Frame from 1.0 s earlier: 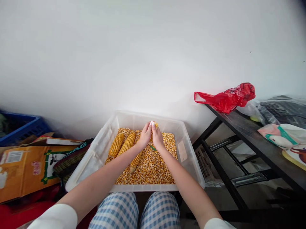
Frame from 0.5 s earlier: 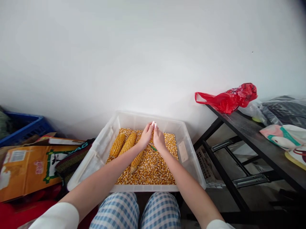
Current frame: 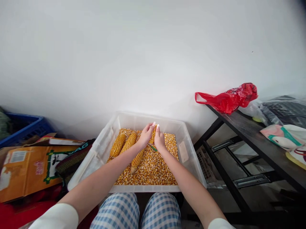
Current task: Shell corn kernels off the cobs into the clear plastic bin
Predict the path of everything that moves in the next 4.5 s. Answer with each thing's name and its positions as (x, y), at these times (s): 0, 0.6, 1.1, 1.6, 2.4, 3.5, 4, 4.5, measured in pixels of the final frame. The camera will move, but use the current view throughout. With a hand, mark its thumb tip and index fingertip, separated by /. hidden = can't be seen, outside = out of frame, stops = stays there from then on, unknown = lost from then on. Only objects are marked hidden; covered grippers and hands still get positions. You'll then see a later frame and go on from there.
left hand: (154, 125)/(156, 125) (155, 126)/(158, 126) (153, 126)/(156, 127) (152, 126)/(156, 125) (149, 124)/(154, 125) (148, 123)/(152, 124) (146, 121)/(151, 123) (145, 121)/(149, 123)

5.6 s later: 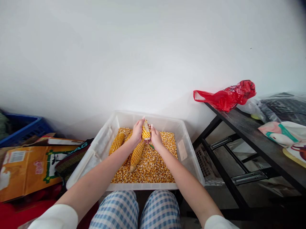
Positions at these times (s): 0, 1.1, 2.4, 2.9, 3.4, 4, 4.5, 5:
partly shelled corn cob: (146, 130) (145, 129) (146, 131) (146, 132) (148, 133) (152, 133) (150, 131) (148, 131)
right hand: (152, 126)/(146, 126) (153, 126)/(144, 126) (150, 127)/(145, 131) (148, 129)/(145, 130) (151, 127)/(148, 129) (157, 127)/(151, 135) (151, 126)/(147, 129) (151, 126)/(147, 129)

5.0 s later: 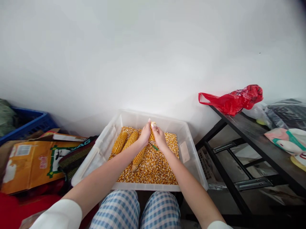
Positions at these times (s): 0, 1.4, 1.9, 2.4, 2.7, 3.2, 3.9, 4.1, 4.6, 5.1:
partly shelled corn cob: (153, 131) (150, 130) (151, 133) (149, 130) (147, 130) (146, 128) (146, 126) (147, 127) (145, 127) (149, 129)
right hand: (156, 127)/(151, 129) (155, 128)/(148, 131) (152, 130)/(148, 135) (152, 129)/(147, 134) (150, 130)/(147, 134) (153, 128)/(146, 133) (148, 129)/(148, 131) (147, 131)/(148, 131) (145, 133)/(143, 131) (149, 131)/(146, 130)

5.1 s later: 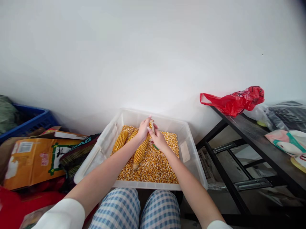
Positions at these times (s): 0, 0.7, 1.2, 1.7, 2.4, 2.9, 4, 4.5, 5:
partly shelled corn cob: (151, 128) (149, 132) (148, 134) (151, 131) (152, 133) (152, 131) (145, 128) (150, 128) (146, 129)
left hand: (151, 117)/(153, 121) (148, 123)/(151, 126) (148, 125)/(150, 128) (148, 120)/(152, 124) (152, 121)/(155, 124) (150, 120)/(154, 124) (141, 117)/(147, 119) (150, 116)/(151, 119) (147, 117)/(149, 120)
right hand: (150, 130)/(148, 130) (151, 133)/(148, 138) (153, 131)/(146, 141) (152, 129)/(148, 131) (156, 127)/(149, 133) (152, 129)/(147, 130) (147, 133)/(145, 134) (150, 129)/(149, 134) (152, 129)/(147, 137)

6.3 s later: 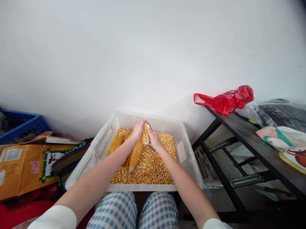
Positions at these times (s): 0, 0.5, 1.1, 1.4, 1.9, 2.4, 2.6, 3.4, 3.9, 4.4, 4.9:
partly shelled corn cob: (146, 134) (147, 138) (146, 137) (147, 137) (147, 137) (145, 134) (144, 133) (143, 134) (148, 129) (160, 135) (163, 134)
left hand: (147, 120)/(149, 124) (150, 124)/(151, 128) (147, 121)/(149, 127) (148, 122)/(149, 127) (149, 122)/(151, 129) (143, 119)/(146, 124) (140, 119)/(145, 122) (142, 121)/(145, 125) (148, 119)/(152, 125) (157, 141)/(158, 135) (164, 143)/(163, 143)
right hand: (149, 129)/(142, 134) (148, 131)/(143, 136) (146, 132)/(142, 132) (151, 130)/(145, 136) (151, 129)/(145, 135) (148, 129)/(144, 134) (148, 129)/(143, 133) (144, 133)/(143, 141) (153, 126)/(145, 131) (171, 126)/(165, 128) (176, 123)/(168, 127)

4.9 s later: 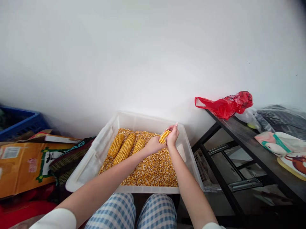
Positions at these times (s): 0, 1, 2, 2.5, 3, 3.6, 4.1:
partly shelled corn cob: (164, 135) (162, 136) (160, 133) (157, 132) (157, 132) (156, 129) (158, 132)
left hand: (165, 145)/(164, 145) (164, 150)/(160, 149) (162, 144)/(159, 143) (159, 144)/(156, 142) (159, 142)/(153, 143) (157, 133)/(152, 139) unknown
right hand: (177, 125)/(169, 129) (176, 126)/(167, 130) (172, 124)/(165, 128) (160, 126)/(159, 123) (161, 127)/(159, 123) (161, 128)/(160, 120) (164, 124)/(157, 127)

